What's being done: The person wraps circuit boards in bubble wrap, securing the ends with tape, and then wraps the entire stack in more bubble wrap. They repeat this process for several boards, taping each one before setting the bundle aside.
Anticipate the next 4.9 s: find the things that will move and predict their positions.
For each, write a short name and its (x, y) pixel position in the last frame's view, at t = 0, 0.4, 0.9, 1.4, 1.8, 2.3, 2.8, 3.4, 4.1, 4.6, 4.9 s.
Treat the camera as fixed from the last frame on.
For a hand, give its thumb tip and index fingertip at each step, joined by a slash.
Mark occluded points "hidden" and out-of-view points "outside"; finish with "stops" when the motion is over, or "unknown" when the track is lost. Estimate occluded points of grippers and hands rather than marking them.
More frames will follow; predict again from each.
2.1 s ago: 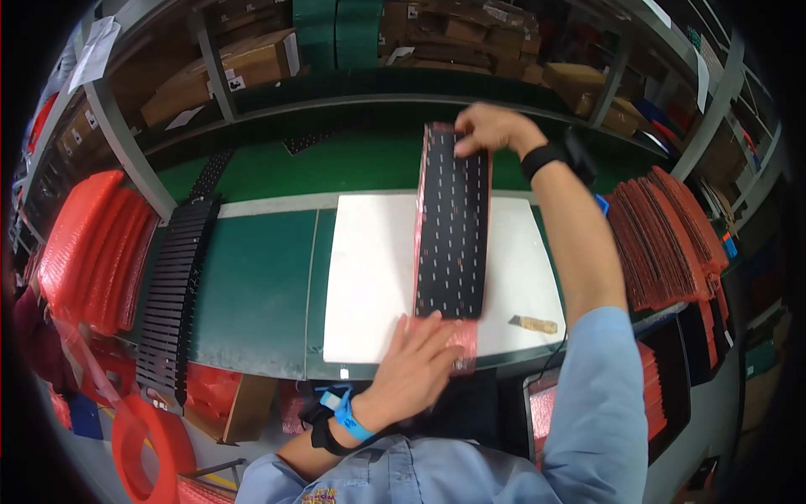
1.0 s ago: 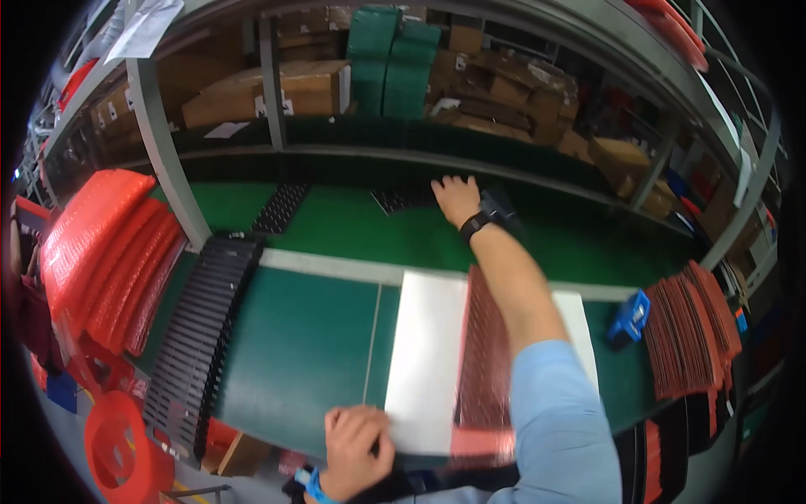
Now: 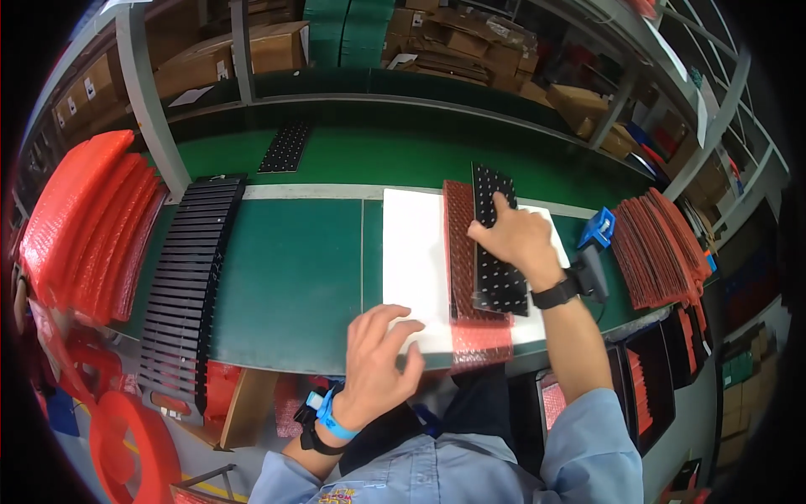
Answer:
stack of boards in pink bubble wrap: (463, 258) (473, 266) (467, 267) (492, 195) (511, 291) (483, 240) (483, 247) (483, 247) (483, 247) (488, 236) (485, 232)
black circuit board: (499, 241) (485, 263) (500, 252) (524, 190) hidden hidden hidden hidden hidden hidden hidden
black circuit board: (286, 146) (286, 146) (286, 146) (286, 146) (350, 142) (306, 161) (263, 261) stops
left hand: (412, 346)/(419, 330) (459, 355)/(465, 336) (469, 348)/(483, 325) (370, 201)/(360, 177) (353, 165)/(320, 144) (285, 205)/(256, 169) (399, 352)/(396, 309) (441, 371)/(453, 369) (460, 367)/(464, 349) (467, 290)/(457, 279) (474, 278)/(459, 275)
right hand: (473, 224)/(500, 197) (449, 243)/(479, 229) (458, 187)/(463, 174) (519, 140)/(518, 117) (524, 353)/(511, 345) (471, 302)/(474, 262) (550, 321)/(550, 308) (562, 328)/(553, 321) (501, 339)/(494, 326) (500, 284)/(500, 288) (600, 237)/(594, 239)

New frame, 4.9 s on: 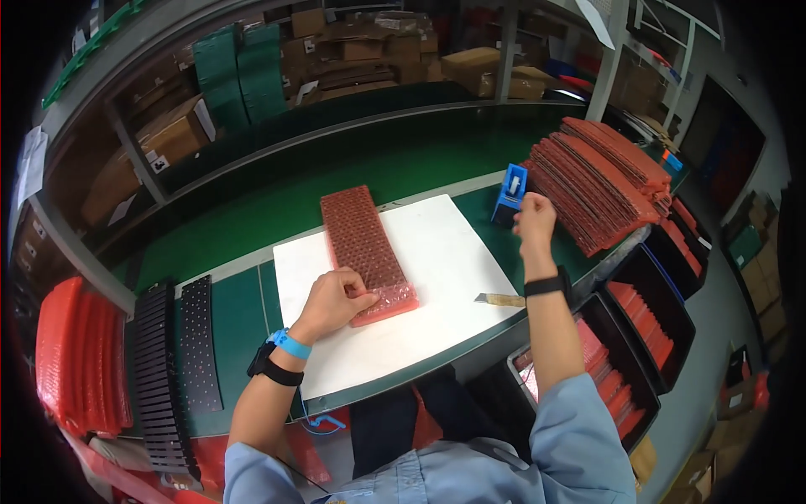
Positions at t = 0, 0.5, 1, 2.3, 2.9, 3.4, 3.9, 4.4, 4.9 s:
stack of boards in pink bubble wrap: (365, 252) (368, 250) (364, 251) (371, 248) (341, 234) (348, 242) (345, 247) (344, 251) (359, 221)
left hand: (378, 298)/(363, 300) (386, 288)/(370, 292) (384, 287)/(368, 292) (378, 285)/(369, 285) (303, 234)/(308, 223) (340, 251)/(323, 212) (341, 253)/(323, 218) (337, 251)/(319, 219) (365, 271)/(362, 252)
right hand: (518, 197)/(513, 201) (520, 182)/(513, 187) (498, 220)/(501, 222) (379, 236)/(399, 223) (364, 237)/(344, 243) (366, 244)/(344, 250) (366, 247)/(346, 257) (362, 246)/(346, 254) (386, 218)/(377, 216)

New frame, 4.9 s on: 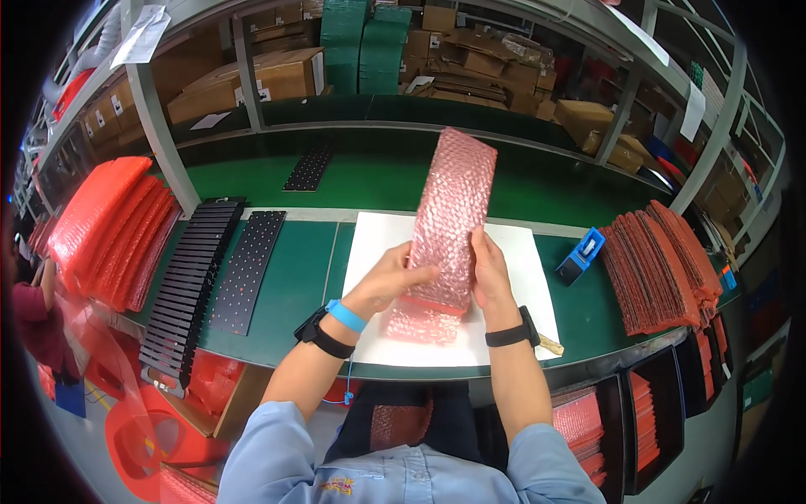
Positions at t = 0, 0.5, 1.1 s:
stack of boards in pink bubble wrap: (451, 223) (418, 227) (431, 249)
left hand: (440, 269)/(441, 251) (416, 251)/(419, 246) (425, 273)/(428, 266)
right hand: (473, 231)/(464, 225) (437, 324)/(433, 308) (433, 278)/(456, 241)

